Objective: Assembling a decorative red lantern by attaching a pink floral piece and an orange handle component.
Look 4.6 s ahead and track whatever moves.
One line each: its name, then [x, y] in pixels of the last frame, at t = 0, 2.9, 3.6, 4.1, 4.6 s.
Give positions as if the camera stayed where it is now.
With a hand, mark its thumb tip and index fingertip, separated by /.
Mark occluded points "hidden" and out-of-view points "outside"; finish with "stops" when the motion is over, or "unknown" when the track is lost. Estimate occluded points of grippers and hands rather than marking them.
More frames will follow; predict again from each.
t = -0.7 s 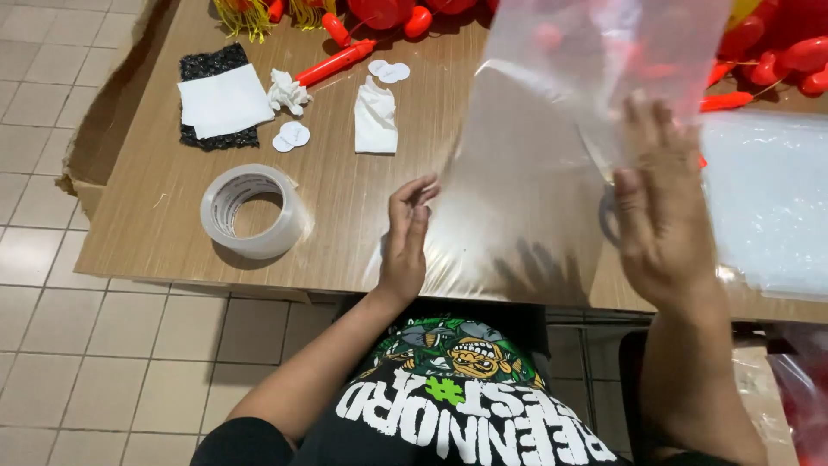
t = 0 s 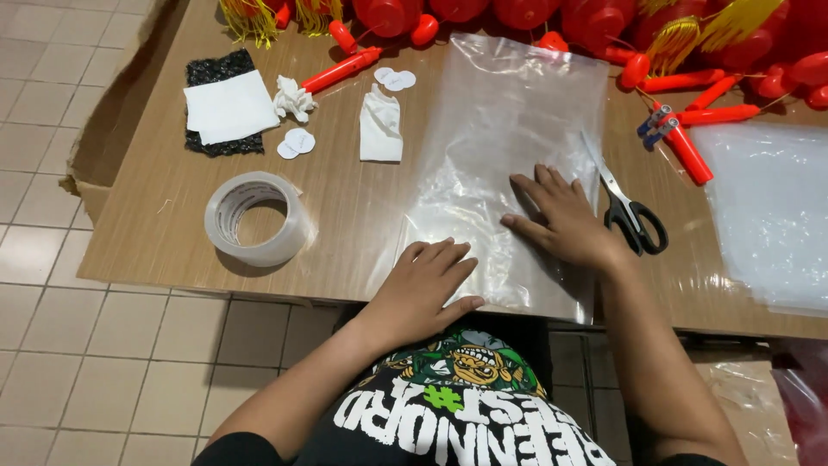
red lantern with pink top and yellow tassel: hidden [599, 33] [540, 85] [524, 108] [536, 106]
orange handle tube: hidden [447, 133] [415, 127] [433, 129] [464, 154]
orange handle cap: hidden [469, 108] [421, 100] [443, 107] [491, 133]
left hand: [481, 304]/[476, 264] [457, 156]/[412, 93] [434, 121]/[427, 119] [427, 126]/[436, 115] [475, 166]/[465, 140]
right hand: [505, 220]/[511, 179] [643, 34]/outside [552, 78]/[572, 52] [492, 162]/[505, 143] [483, 114]/[484, 156]

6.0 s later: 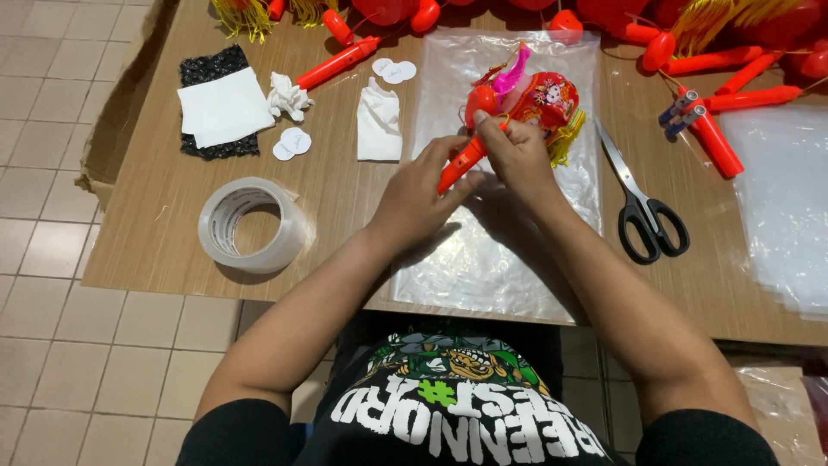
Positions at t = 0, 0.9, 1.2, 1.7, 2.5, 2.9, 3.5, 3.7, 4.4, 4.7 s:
orange handle tube: [463, 163] [460, 170] [435, 196] [460, 170] [459, 172] [436, 194] [413, 159] [413, 159] [420, 166] [454, 167]
orange handle cap: [493, 133] [493, 136] [487, 142] [496, 135] [494, 138] [485, 146] [428, 141] stops
blue and silver batteries: [682, 113] [682, 113] [682, 113] [682, 113] [682, 113] [682, 113] [682, 113] [682, 113] [693, 99] [606, 91]
left hand: [479, 177]/[469, 147] [483, 183]/[464, 160] [463, 154]/[471, 171] [481, 183]/[465, 144] [485, 183]/[476, 163] [459, 159]/[477, 171] [408, 115]/[437, 131] [404, 112]/[438, 133] [423, 129]/[447, 140] [469, 164]/[477, 144]
right hand: [478, 112]/[488, 159] [468, 120]/[475, 165] [472, 123]/[474, 165] [482, 115]/[490, 162] [480, 117]/[487, 158] [483, 117]/[486, 161] [574, 67]/[583, 98] [697, 62]/[729, 61] [664, 92]/[669, 97] [583, 87]/[588, 78]

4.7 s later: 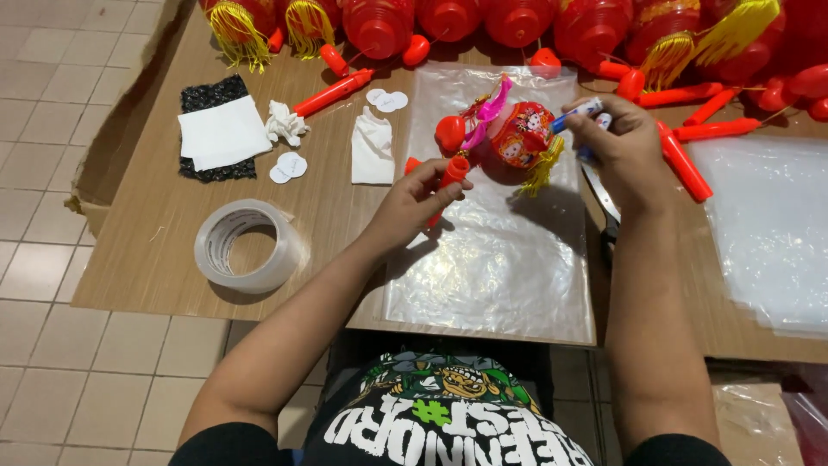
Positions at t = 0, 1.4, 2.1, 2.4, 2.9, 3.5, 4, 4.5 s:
orange handle tube: [445, 189] [463, 203] [456, 193] [465, 196] [474, 182] [459, 175] [461, 173] [465, 183]
orange handle cap: [413, 166] [413, 166] [413, 166] [413, 166] [425, 174] [403, 146] [414, 161] [425, 175]
blue and silver batteries: [582, 122] [509, 156] [472, 166] [475, 176] [484, 146] [445, 160] [439, 156] hidden
left hand: [459, 186]/[466, 168] [479, 208]/[485, 193] [471, 194]/[475, 177] [474, 201]/[478, 172] [425, 181]/[427, 161] [392, 134]/[405, 131] [432, 162]/[442, 138] [436, 165]/[429, 174]
right hand: [562, 117]/[566, 109] [499, 171]/[490, 138] [483, 182]/[478, 133] [460, 216]/[445, 192] [457, 193]/[451, 182] [445, 191]/[437, 185] [454, 183]/[443, 171] [459, 198]/[450, 174]

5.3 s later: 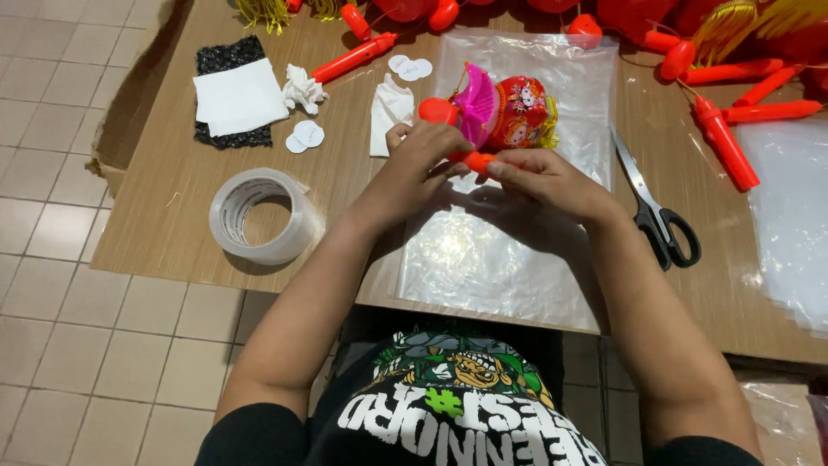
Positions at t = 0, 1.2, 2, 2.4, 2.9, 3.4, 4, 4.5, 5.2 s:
orange handle tube: [489, 164] [483, 157] [482, 153] [481, 150] [479, 155] [482, 157] [470, 154] [475, 178] [481, 168]
orange handle cap: [458, 155] [442, 136] [442, 125] [449, 121] [443, 127] [443, 127] [443, 119] [453, 142] [452, 127]
left hand: [471, 169]/[468, 154] [467, 137]/[456, 146] [455, 129]/[449, 125] [455, 125]/[460, 113] [453, 128]/[460, 117] [452, 122]/[456, 110] [447, 116]/[460, 108] [458, 142]/[472, 137] [452, 125]/[466, 108]
right hand: [487, 164]/[476, 178] [487, 164]/[473, 167] [479, 170]/[474, 156] [498, 150]/[479, 171] [475, 163]/[471, 162] [464, 173]/[467, 153] [465, 163]/[458, 160] [473, 167]/[460, 206] [479, 155]/[456, 181]

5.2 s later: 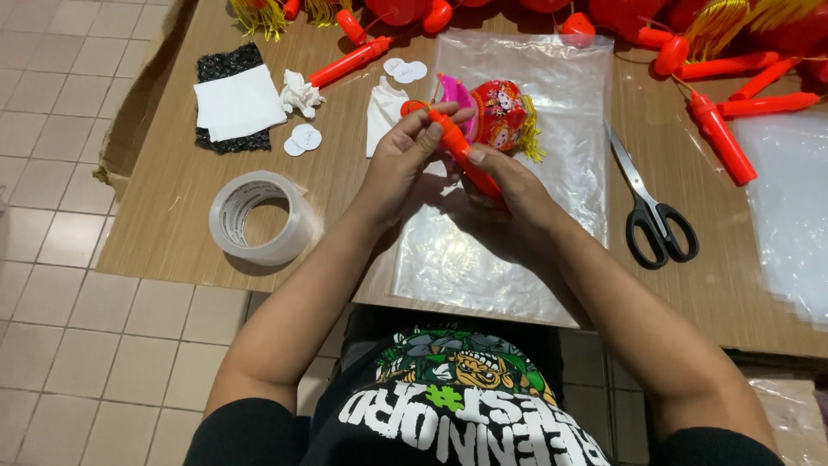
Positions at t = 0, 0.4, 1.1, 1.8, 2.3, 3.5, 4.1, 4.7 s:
right hand: [469, 150]/[447, 176] [469, 157]/[450, 168] [473, 155]/[453, 162] [473, 154]/[453, 163] [473, 154]/[454, 160] [469, 156]/[446, 176] [473, 151]/[462, 176] [465, 148]/[457, 184]

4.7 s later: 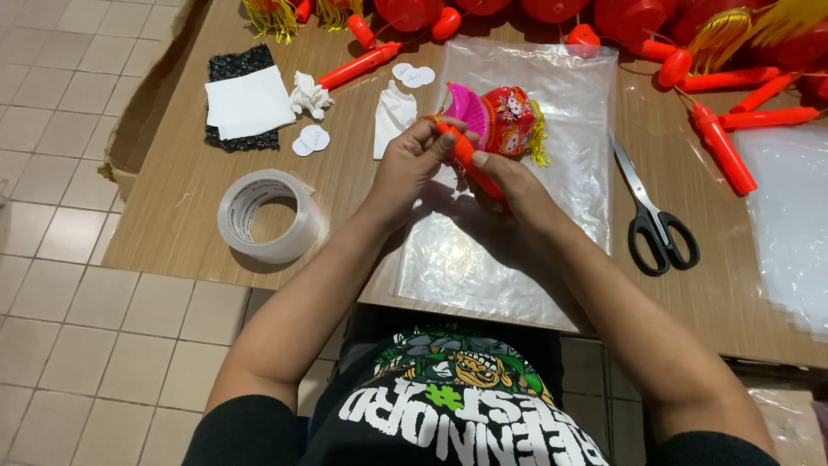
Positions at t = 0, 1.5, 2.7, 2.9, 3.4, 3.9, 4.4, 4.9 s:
orange handle tube: [477, 170] [485, 161] [482, 156] [485, 164] [479, 160] [474, 159] [477, 160] [482, 153]
orange handle cap: [449, 132] [452, 122] [451, 128] [450, 129] [440, 130] [441, 132] [446, 125] [425, 123]
left hand: [456, 131]/[466, 121] [457, 125]/[471, 107] [457, 129]/[467, 108] [456, 130]/[466, 111] [455, 129]/[448, 130] [455, 123]/[459, 122] [449, 127]/[453, 122] [429, 111]/[426, 121]
right hand: [474, 151]/[464, 186] [487, 142]/[479, 185] [477, 153]/[478, 173] [482, 149]/[475, 185] [463, 166]/[476, 164] [471, 159]/[475, 179] [476, 147]/[469, 176] [458, 159]/[463, 167]

